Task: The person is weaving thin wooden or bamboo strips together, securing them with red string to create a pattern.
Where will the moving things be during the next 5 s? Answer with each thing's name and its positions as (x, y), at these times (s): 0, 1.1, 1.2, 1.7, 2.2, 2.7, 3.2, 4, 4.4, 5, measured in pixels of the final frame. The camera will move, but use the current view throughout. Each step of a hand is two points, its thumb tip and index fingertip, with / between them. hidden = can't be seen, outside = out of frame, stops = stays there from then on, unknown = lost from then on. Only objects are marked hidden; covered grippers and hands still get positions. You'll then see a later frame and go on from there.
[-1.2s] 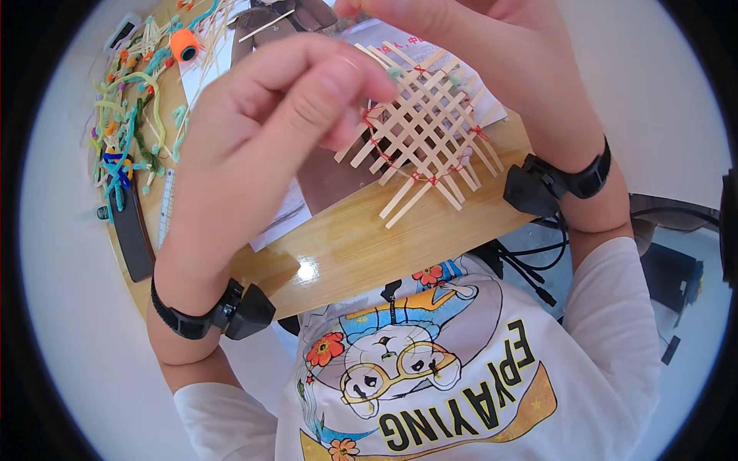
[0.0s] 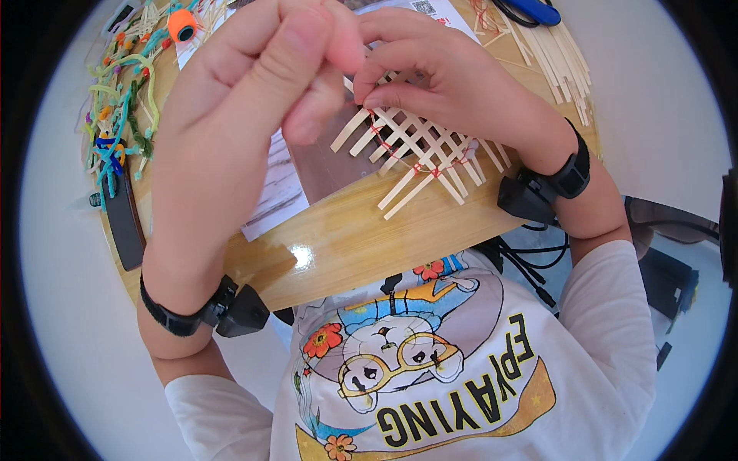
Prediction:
woven bamboo strip lattice: (422, 127) (428, 100) (429, 98) (424, 132) (435, 118) (438, 126) (444, 122) stops
red string: (370, 111) (374, 72) (381, 69) (382, 98) (397, 91) (402, 101) (408, 95) (397, 98) (395, 99) (400, 102)
left hand: (288, 5)/(337, 64) (353, 55)/(386, 66) (349, 51)/(379, 62) (348, 64)/(359, 57) (341, 87)/(352, 71) (368, 98)/(375, 80) (359, 94)/(373, 62) (371, 79)/(387, 72) (377, 84)/(389, 82) (379, 78)/(394, 86)
right hand: (368, 101)/(365, 95) (423, 26)/(374, 37) (416, 33)/(377, 35) (424, 96)/(386, 95) (421, 63)/(392, 57) (423, 81)/(385, 68) (416, 64)/(386, 61) (410, 73)/(376, 65) (400, 73)/(368, 61) (413, 64)/(412, 42)

